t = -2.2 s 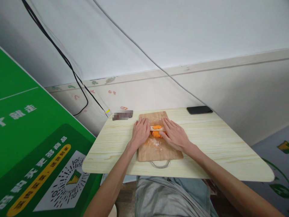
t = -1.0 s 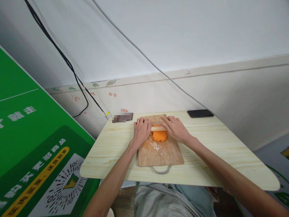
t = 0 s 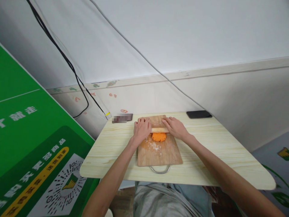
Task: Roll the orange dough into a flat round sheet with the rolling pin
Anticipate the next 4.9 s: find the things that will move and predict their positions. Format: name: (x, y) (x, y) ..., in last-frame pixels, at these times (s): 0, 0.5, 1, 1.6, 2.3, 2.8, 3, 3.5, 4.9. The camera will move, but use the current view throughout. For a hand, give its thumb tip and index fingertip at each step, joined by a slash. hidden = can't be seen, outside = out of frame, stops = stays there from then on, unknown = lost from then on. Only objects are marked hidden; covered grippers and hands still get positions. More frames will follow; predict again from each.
wooden rolling pin: (158, 130) (159, 130) (158, 129) (158, 130) (157, 134) (158, 136) (158, 138) (158, 140) (157, 131)
left hand: (149, 123)/(149, 121) (149, 123)/(149, 120) (148, 122)/(150, 120) (150, 123)/(150, 120) (150, 129)/(150, 126) (150, 134)/(150, 128) (150, 136)/(150, 129) (150, 139)/(151, 131) (148, 126)/(147, 121)
right hand: (163, 121)/(164, 122) (162, 120)/(163, 118) (161, 119)/(162, 118) (162, 123)/(163, 119) (163, 131)/(163, 124) (163, 139)/(164, 127) (164, 141)/(163, 127) (163, 149)/(165, 129) (160, 124)/(161, 119)

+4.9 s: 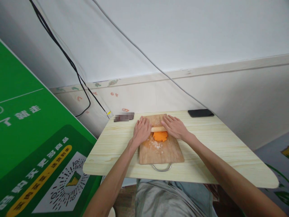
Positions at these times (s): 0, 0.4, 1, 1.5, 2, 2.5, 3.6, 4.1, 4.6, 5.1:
wooden rolling pin: (158, 129) (157, 131) (159, 134) (160, 135) (159, 133) (160, 129) (159, 131) (160, 134) (160, 130) (159, 127)
left hand: (149, 124)/(149, 119) (149, 127)/(149, 122) (149, 132)/(150, 126) (151, 132)/(151, 126) (151, 128)/(150, 123) (151, 121)/(151, 118) (152, 125)/(152, 120) (152, 129)/(152, 124) (152, 124)/(152, 119) (151, 120)/(151, 115)
right hand: (162, 122)/(162, 117) (162, 126)/(163, 118) (162, 136)/(165, 123) (165, 139)/(167, 126) (166, 131)/(165, 125) (166, 124)/(164, 117) (165, 130)/(166, 120) (165, 135)/(166, 124) (165, 125)/(163, 120) (163, 120)/(162, 115)

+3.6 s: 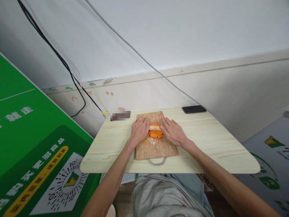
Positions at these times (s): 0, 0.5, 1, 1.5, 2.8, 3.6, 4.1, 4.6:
wooden rolling pin: (155, 128) (156, 130) (155, 127) (155, 124) (155, 131) (154, 126) (155, 122) (160, 112)
left hand: (148, 122)/(148, 118) (148, 126)/(148, 122) (147, 121)/(148, 116) (147, 118)/(147, 112) (147, 131)/(147, 123) (147, 122)/(147, 118) (139, 117)/(139, 113) (157, 131)/(155, 120)
right hand: (160, 126)/(161, 117) (160, 131)/(161, 121) (160, 122)/(159, 117) (158, 117)/(158, 112) (159, 134)/(158, 121) (160, 123)/(156, 118) (165, 123)/(160, 119) (170, 116)/(166, 111)

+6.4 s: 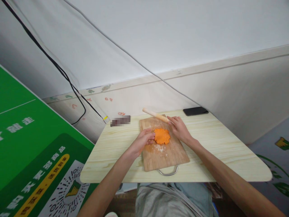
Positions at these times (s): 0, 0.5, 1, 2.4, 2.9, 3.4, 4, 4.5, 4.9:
wooden rolling pin: (159, 117) (158, 117) (156, 116) (155, 117) (155, 117) (155, 117) (156, 117) (157, 115) (162, 111)
orange dough: (162, 136) (159, 137) (161, 134) (159, 137) (158, 137) (159, 136) (159, 137) (158, 129) (154, 132)
left hand: (156, 133)/(153, 129) (155, 133)/(151, 127) (164, 136)/(156, 125) (155, 128)/(156, 129) (155, 126)/(153, 130) (156, 126)/(155, 130) (159, 133)/(152, 124) (159, 125)/(157, 123) (157, 128)/(155, 121)

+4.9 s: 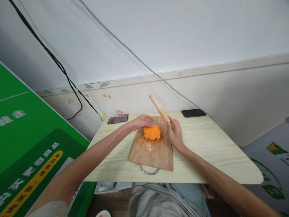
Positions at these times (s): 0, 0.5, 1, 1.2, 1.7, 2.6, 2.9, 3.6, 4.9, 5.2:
wooden rolling pin: (161, 112) (159, 112) (153, 117) (154, 125) (155, 133) (154, 130) (154, 129) (155, 126) (153, 136) (153, 131)
left hand: (155, 128)/(154, 121) (148, 119)/(149, 118) (137, 115)/(137, 113) (141, 117)/(141, 114) (145, 127)/(149, 122) (147, 120)/(147, 116) (147, 118)/(146, 115) (146, 115)/(146, 112) (145, 129)/(146, 123) (145, 122)/(145, 117)
right hand: (168, 121)/(166, 116) (167, 121)/(164, 116) (164, 123)/(160, 118) (164, 126)/(159, 123) (162, 133)/(160, 132) (161, 123)/(160, 120) (161, 120)/(161, 115) (160, 116)/(160, 112) (160, 132)/(160, 124) (158, 124)/(159, 118)

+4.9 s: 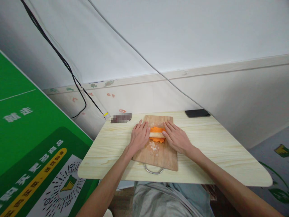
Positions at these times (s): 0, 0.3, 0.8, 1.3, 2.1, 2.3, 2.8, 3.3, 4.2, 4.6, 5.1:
wooden rolling pin: (156, 135) (156, 131) (156, 127) (156, 126) (156, 130) (155, 132) (156, 127) (156, 126) (155, 129) stops
left hand: (149, 128)/(149, 122) (149, 121)/(149, 116) (147, 117)/(147, 113) (147, 116)/(147, 112) (148, 123)/(149, 117) (148, 126)/(149, 119) (148, 117)/(148, 113) (148, 116)/(148, 113) (149, 124)/(147, 120) (149, 127)/(147, 122) (151, 130)/(148, 124)
right hand: (163, 131)/(163, 123) (162, 123)/(162, 118) (161, 118)/(161, 113) (160, 117)/(160, 113) (161, 127)/(161, 119) (161, 129)/(161, 120) (160, 118)/(159, 113) (160, 116)/(159, 112) (157, 120)/(156, 115) stops

